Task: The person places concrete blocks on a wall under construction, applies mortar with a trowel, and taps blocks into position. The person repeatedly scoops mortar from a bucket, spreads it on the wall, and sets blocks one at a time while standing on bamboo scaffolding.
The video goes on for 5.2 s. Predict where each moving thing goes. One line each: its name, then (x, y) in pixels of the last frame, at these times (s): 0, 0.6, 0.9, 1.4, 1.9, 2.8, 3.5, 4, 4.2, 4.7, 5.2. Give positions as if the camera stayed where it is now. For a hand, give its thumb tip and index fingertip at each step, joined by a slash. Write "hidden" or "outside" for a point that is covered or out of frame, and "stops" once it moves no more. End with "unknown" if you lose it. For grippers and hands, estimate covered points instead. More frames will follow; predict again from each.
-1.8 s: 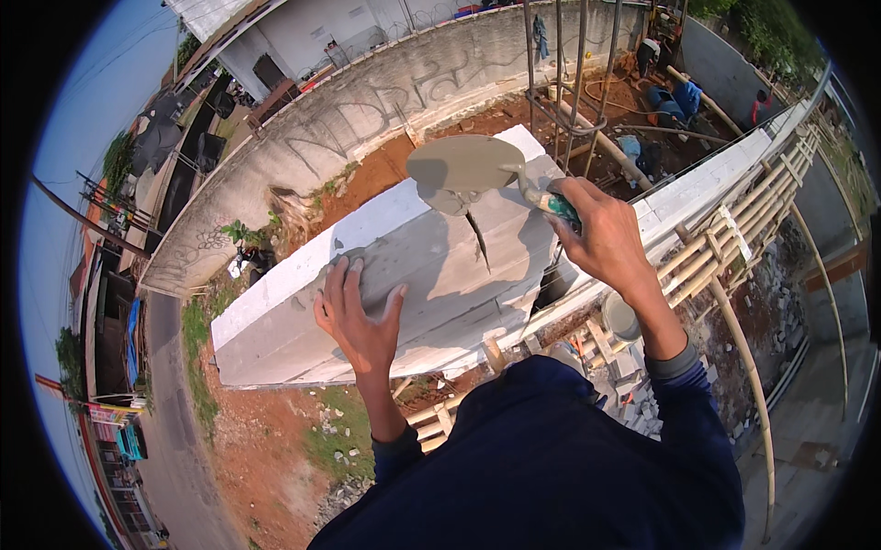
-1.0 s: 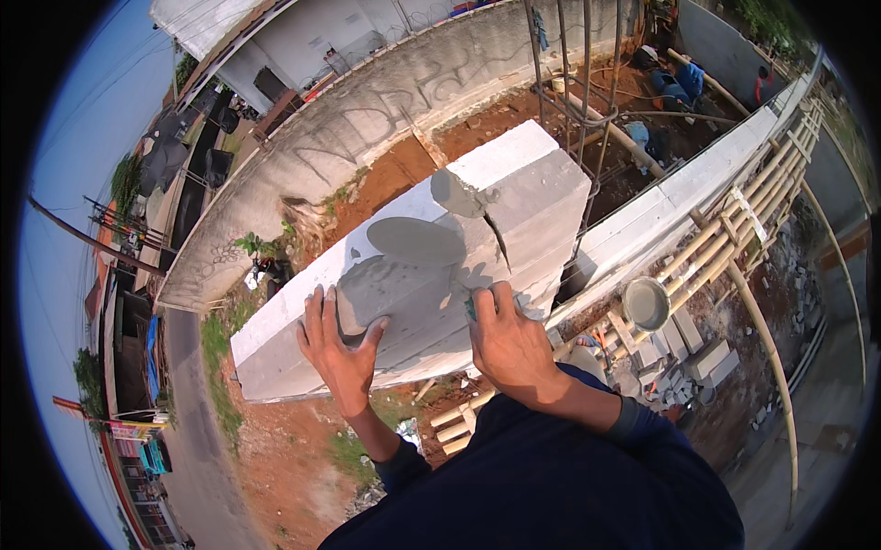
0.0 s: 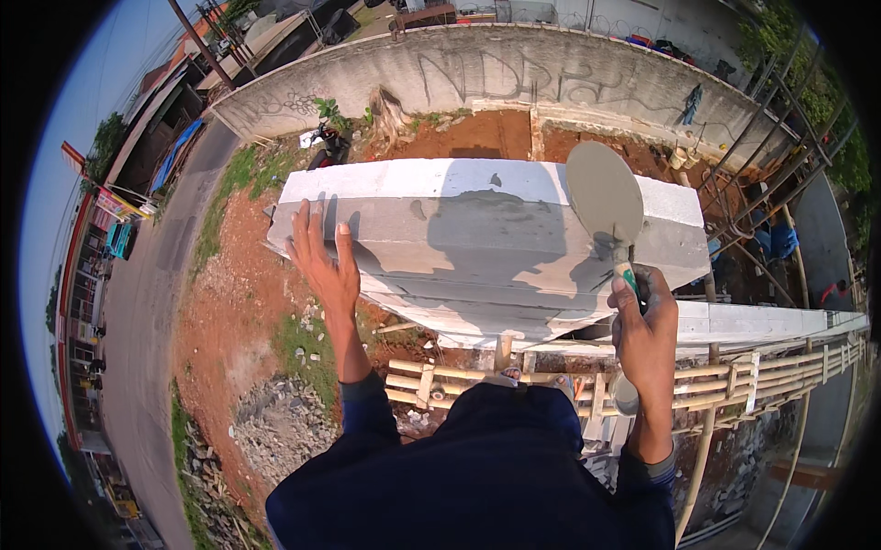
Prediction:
oval steel trowel with green handle: (610, 213) (476, 199) (443, 231) (651, 243) (558, 244) (546, 238) (645, 196) (698, 253) (690, 246) (652, 241) (654, 238)
left hand: (343, 226)/(321, 207) (364, 241)/(328, 213) (355, 248)/(318, 229) (467, 313)/(460, 292) (489, 260)/(490, 243) (489, 258)/(488, 239) (495, 261)/(493, 244) (501, 262)/(500, 244) (496, 262)/(495, 244) stops
right hand: (620, 284)/(620, 283) (510, 203)/(536, 231) (484, 236)/(511, 258) (616, 322)/(630, 305) (536, 315)/(557, 312) (531, 313)/(553, 308) (673, 263)/(684, 249) (716, 324)/(730, 298) (716, 312)/(729, 287) (696, 309)/(705, 281) (686, 308)/(700, 284)

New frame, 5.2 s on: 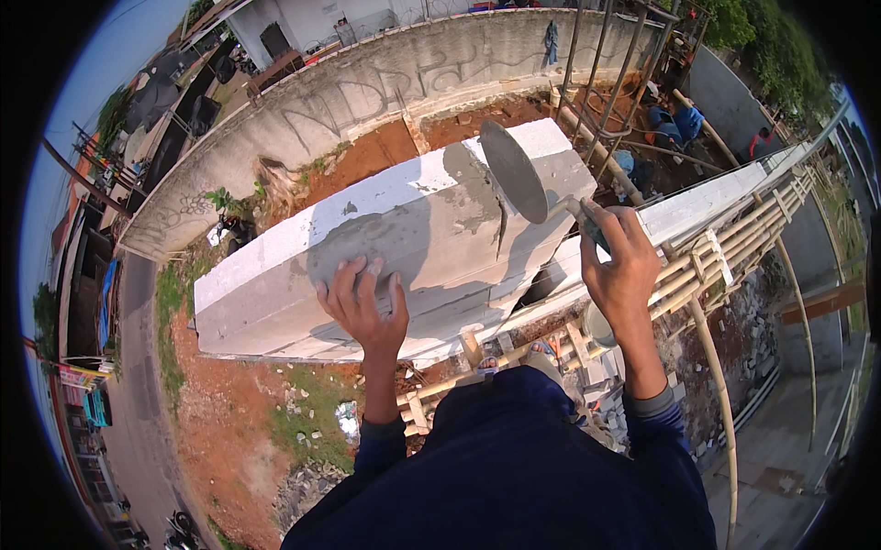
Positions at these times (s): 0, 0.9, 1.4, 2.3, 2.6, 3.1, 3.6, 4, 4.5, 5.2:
oval steel trowel with green handle: (523, 186) (507, 188) (519, 165) (512, 177) (566, 162) (561, 240) (420, 269) (532, 293) (566, 418) (570, 405)
right hand: (590, 234)/(590, 204) (572, 236)/(574, 206) (571, 228)/(579, 197) (570, 231)/(576, 203) (573, 241)/(577, 227) (530, 274)/(520, 291) (429, 317)/(429, 312) (517, 329)/(514, 339) (551, 433)/(550, 436) (545, 418)/(544, 423)

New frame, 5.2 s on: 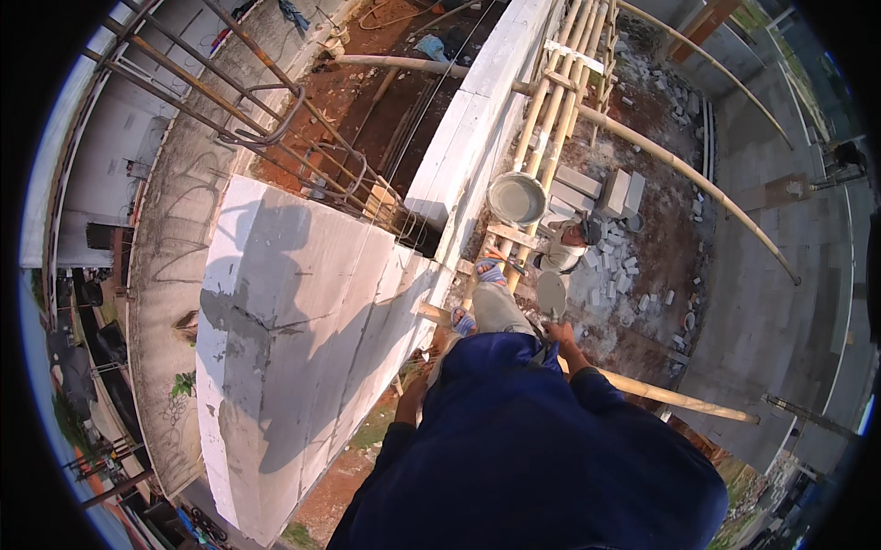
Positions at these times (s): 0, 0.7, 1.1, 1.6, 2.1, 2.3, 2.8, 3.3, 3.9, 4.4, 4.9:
oval steel trowel with green handle: (552, 297) (553, 291) (559, 254) (565, 260) (542, 241) (530, 230) (487, 197) (486, 214) (534, 227) (530, 209) (525, 212)
left hand: (422, 376)/(430, 381) (417, 355)/(425, 362) (422, 348)/(429, 355) (432, 331)/(436, 332) (465, 324)/(473, 332) (472, 338)/(469, 346) (485, 344)/(484, 347) (474, 353)/(473, 353) (495, 337)/(487, 341) (542, 246)/(522, 233) (589, 205)/(561, 190)
right hand: (541, 327)/(545, 329) (545, 307)/(545, 309) (554, 271)/(555, 274) (559, 277)/(559, 280) (568, 254)/(571, 253) (563, 250)/(567, 247) (519, 224)/(522, 211) (508, 228)/(497, 238) (534, 248)/(542, 252) (527, 225)/(533, 227) (518, 230)/(525, 230)

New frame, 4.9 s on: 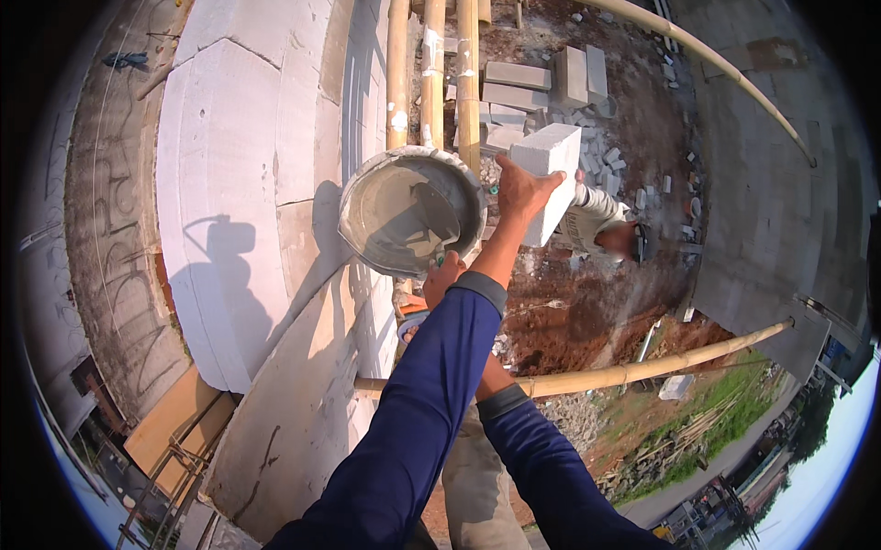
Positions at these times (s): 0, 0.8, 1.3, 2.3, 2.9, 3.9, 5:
oval steel trowel with green handle: (436, 220) (449, 220) (444, 213) (236, 323) (210, 284) (439, 216) (239, 258)
white lightweight concrete block: (546, 179) (365, 454) (392, 484) (401, 492) (398, 500) (370, 497) (390, 492)
left hand: (568, 175)/(494, 152) (397, 533)/(324, 503) (425, 535)/(371, 513) (443, 536)/(391, 520) (437, 541)/(387, 528) (416, 546)/(362, 531) (432, 536)/(382, 520)
right hand: (435, 263)/(448, 256) (466, 262)/(479, 251) (458, 246)/(479, 236) (280, 321)/(287, 295) (254, 270)/(242, 255) (466, 250)/(481, 244) (296, 284)/(308, 253)

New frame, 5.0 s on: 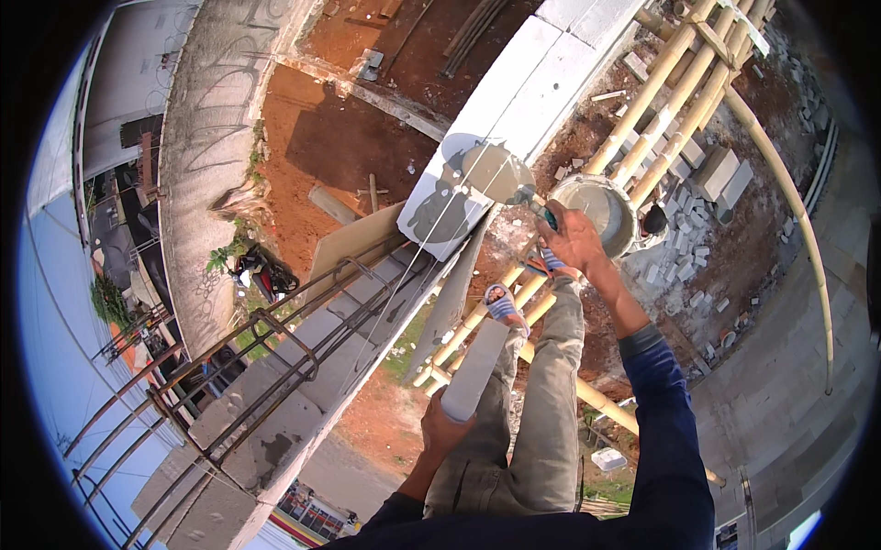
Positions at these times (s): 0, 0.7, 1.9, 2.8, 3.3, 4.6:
oval steel trowel with green handle: (504, 179) (513, 113) (593, 223) (520, 113) (480, 154) (466, 181)
right hand: (541, 226)/(551, 211) (548, 155)/(554, 139) (587, 258)/(596, 257) (537, 173)/(547, 161) (520, 185)/(512, 176) (484, 203)/(487, 206)

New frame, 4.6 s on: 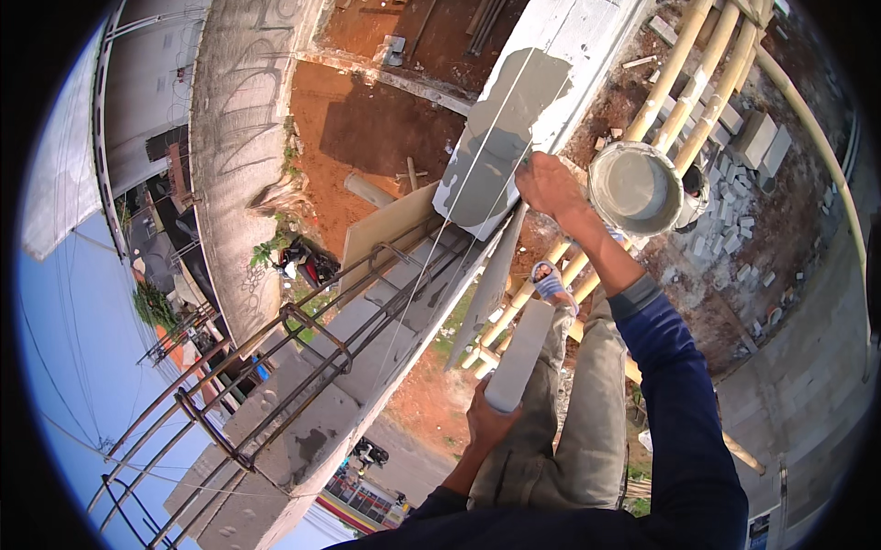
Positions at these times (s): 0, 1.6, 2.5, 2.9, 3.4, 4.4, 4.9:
oval steel trowel with green handle: (501, 153) (523, 135) (643, 206) (643, 206) (643, 206) (643, 206) hidden
white lightweight concrete block: (519, 356) (519, 353) (541, 318) (580, 344) (622, 394) (685, 136) (657, 461)
left hand: (521, 404)/(488, 378) (520, 403)/(485, 374) (528, 383)/(493, 347) (530, 389)/(514, 337) (498, 372)/(529, 340) (541, 355)/(525, 337) (498, 383)/(479, 365)
right hand: (522, 175)/(526, 179) (576, 154)/(574, 142) (624, 270)/(628, 242) (669, 309)/(649, 301) (659, 503)/(734, 404) (700, 206)/(747, 154) (776, 496)/(835, 433)

